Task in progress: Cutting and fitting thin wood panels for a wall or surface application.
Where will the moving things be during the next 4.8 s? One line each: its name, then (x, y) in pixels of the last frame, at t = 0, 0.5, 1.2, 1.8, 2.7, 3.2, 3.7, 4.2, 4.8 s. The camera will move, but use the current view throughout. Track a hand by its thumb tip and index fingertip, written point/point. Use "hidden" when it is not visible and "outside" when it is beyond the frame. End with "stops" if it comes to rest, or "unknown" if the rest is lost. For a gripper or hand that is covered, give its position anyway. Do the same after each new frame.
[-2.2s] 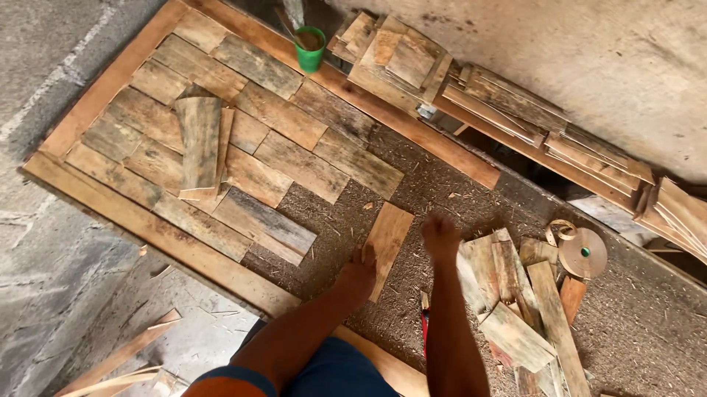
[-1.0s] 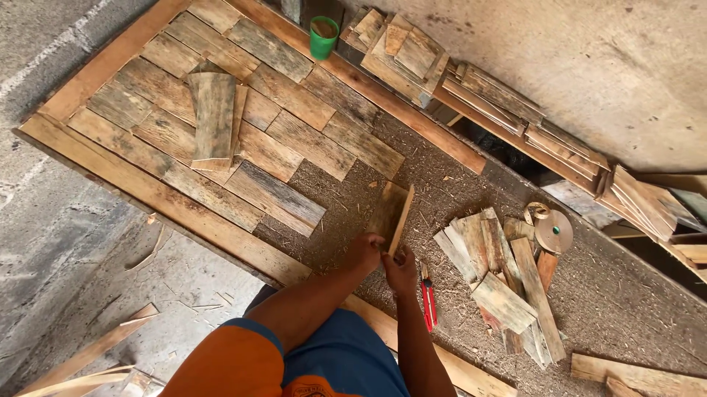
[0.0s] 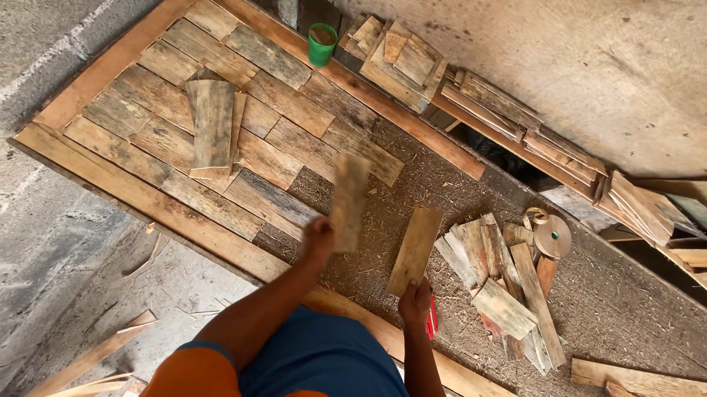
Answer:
short orange-brown wood template: (415, 250) (409, 253) (386, 260) stops
short gray wood veneer piece: (349, 203) (222, 113) (210, 133) stops
long dark-mottled wood veneer strip: hidden hidden hidden (521, 268) (521, 268) (531, 280) (542, 276) (579, 295) (447, 273)
bunch of wood veneer scraps: (506, 287) (506, 287) (506, 287) (522, 310) (533, 268) (543, 290) stops
left hand: (330, 226)/(335, 226) (206, 132)/(192, 134) (367, 295)/(366, 276) (359, 292)/(365, 267) (368, 309)/(369, 267) (368, 310)/(371, 266) (366, 310)/(369, 266) (366, 312)/(370, 267) (383, 269)/(383, 267)
right hand: (414, 280)/(411, 276) (409, 281)/(408, 283) (393, 302)/(412, 281) (465, 312)/(503, 296) (516, 314)/(544, 300) (521, 305)/(529, 298) (529, 303)/(523, 301) (524, 308)/(525, 304) (439, 295)/(435, 285)

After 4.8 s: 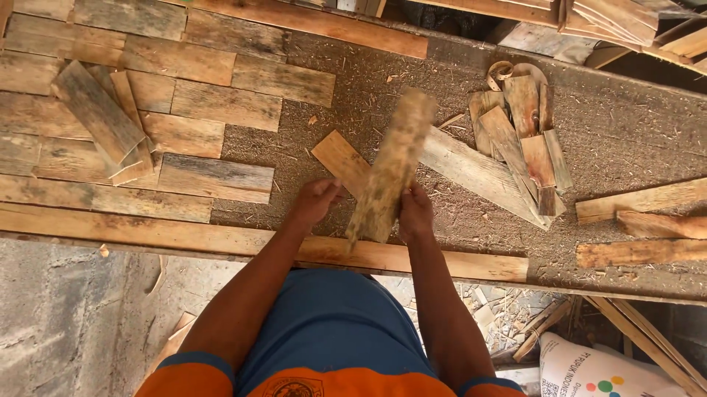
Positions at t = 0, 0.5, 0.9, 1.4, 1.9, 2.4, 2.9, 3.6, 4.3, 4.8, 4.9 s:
short orange-brown wood template: (347, 168) (353, 171) (353, 181) (442, 180) (446, 175) stops
long dark-mottled wood veneer strip: (392, 168) (288, 153) (254, 167) (283, 166) (292, 167) (291, 166) (294, 164) (294, 161) stops
red utility knife: (410, 205) (410, 205) (410, 205) (410, 205) (401, 209) (372, 193) (368, 191) (365, 196) (364, 201) (368, 207) (371, 198)
left hand: (338, 185)/(340, 182) (311, 190)/(307, 187) (296, 188)/(289, 183) (318, 187)/(311, 179) (324, 187)/(324, 194) (344, 208)/(359, 186) (341, 205)/(363, 186) (350, 204)/(364, 181) (350, 204)/(363, 180) (349, 206)/(362, 181) (352, 210)/(363, 182)
right hand: (405, 187)/(398, 179) (364, 221)/(380, 183) (365, 227)/(379, 191) (430, 221)/(460, 207) (396, 221)/(411, 211) (377, 212)/(380, 187) (368, 215)/(377, 185) (366, 223)/(373, 190) (364, 230)/(370, 196) (371, 231)/(372, 203) (373, 223)/(374, 194)

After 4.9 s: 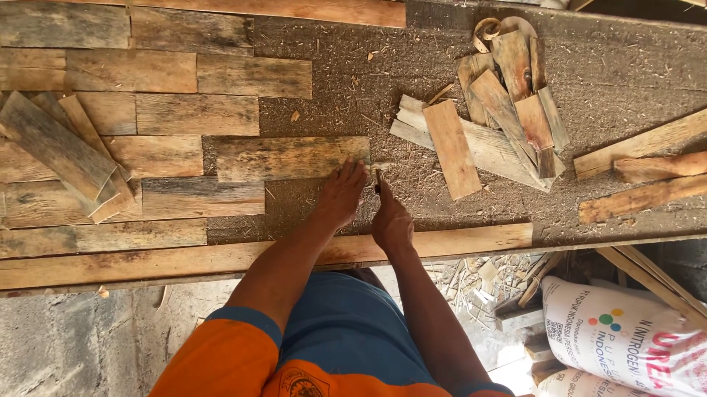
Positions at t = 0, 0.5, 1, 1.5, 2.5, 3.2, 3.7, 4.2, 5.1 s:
right hand: (383, 212)/(380, 182) (377, 199)/(379, 169) (374, 209)/(376, 175) (373, 224)/(375, 189) (375, 205)/(375, 174) (379, 196)/(375, 172) (373, 201)/(375, 168) (379, 220)/(374, 192) (372, 203)/(371, 176)

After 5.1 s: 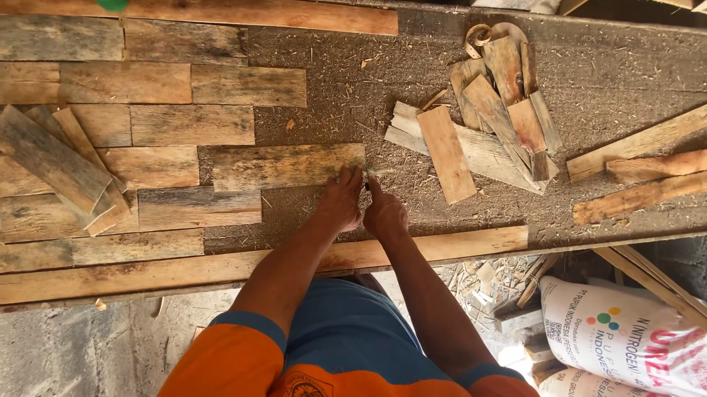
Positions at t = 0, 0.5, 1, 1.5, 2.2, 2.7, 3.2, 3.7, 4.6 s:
long dark-mottled wood veneer strip: (288, 167) (292, 169) (314, 164) (330, 185) (320, 182) stops
red utility knife: (368, 185) (376, 191) (410, 189) (425, 188) (397, 194) (394, 196) (401, 209) (395, 197) (395, 195)
left hand: (357, 213)/(359, 171) (348, 203)/(356, 182) (327, 174)/(342, 145) (348, 208)/(359, 173) (371, 213)/(386, 184) (374, 209)/(389, 185) (371, 210)/(389, 186) (369, 211)/(390, 185) (371, 215)/(386, 187)
right hand: (372, 207)/(369, 180) (382, 207)/(377, 187) (411, 206)/(414, 181) (428, 204)/(435, 180) (404, 213)/(403, 185) (398, 220)/(398, 191) (406, 230)/(404, 203) (399, 217)/(400, 190) (400, 216)/(398, 191)

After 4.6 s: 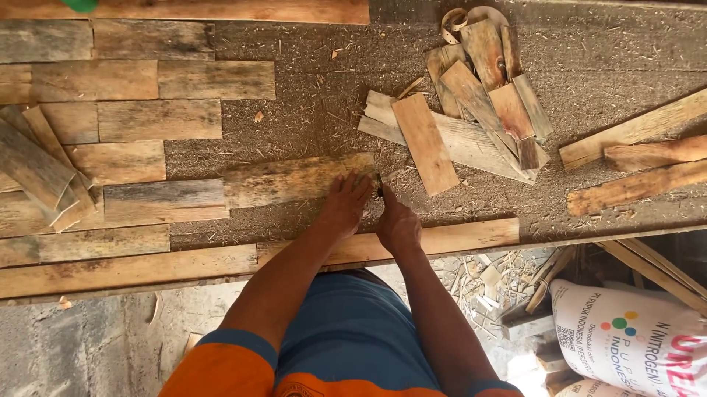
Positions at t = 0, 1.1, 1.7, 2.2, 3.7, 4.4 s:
long dark-mottled wood veneer strip: (299, 180) (298, 184) (303, 181) (300, 183) (302, 181) (322, 129)
red utility knife: (380, 190) (398, 197) (388, 204) (383, 202) (409, 179) (414, 192)
left hand: (356, 211)/(372, 181) (354, 218)/(376, 186) (356, 226)/(373, 186) (356, 229)/(371, 184) (335, 192)/(331, 150) (319, 127)/(326, 125)
right hand: (385, 211)/(384, 185) (401, 210)/(402, 185) (392, 224)/(390, 195) (387, 224)/(387, 192) (408, 196)/(415, 174) (418, 180)/(441, 153)

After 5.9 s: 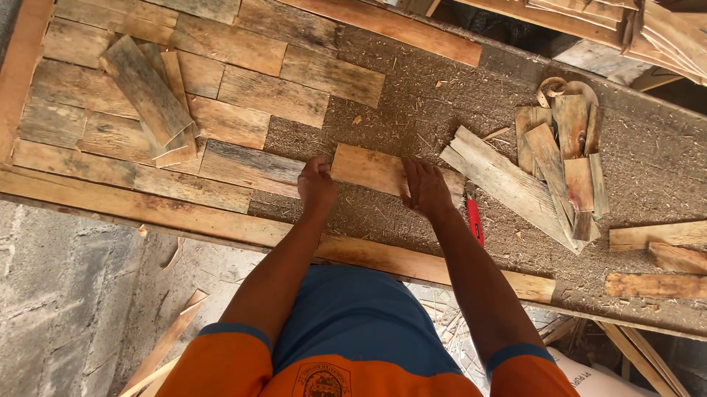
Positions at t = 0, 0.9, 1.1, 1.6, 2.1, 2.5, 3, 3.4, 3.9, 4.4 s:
right hand: (401, 193)/(406, 157) (431, 188)/(441, 183) (434, 189)/(435, 190) (427, 186)/(432, 192) stops

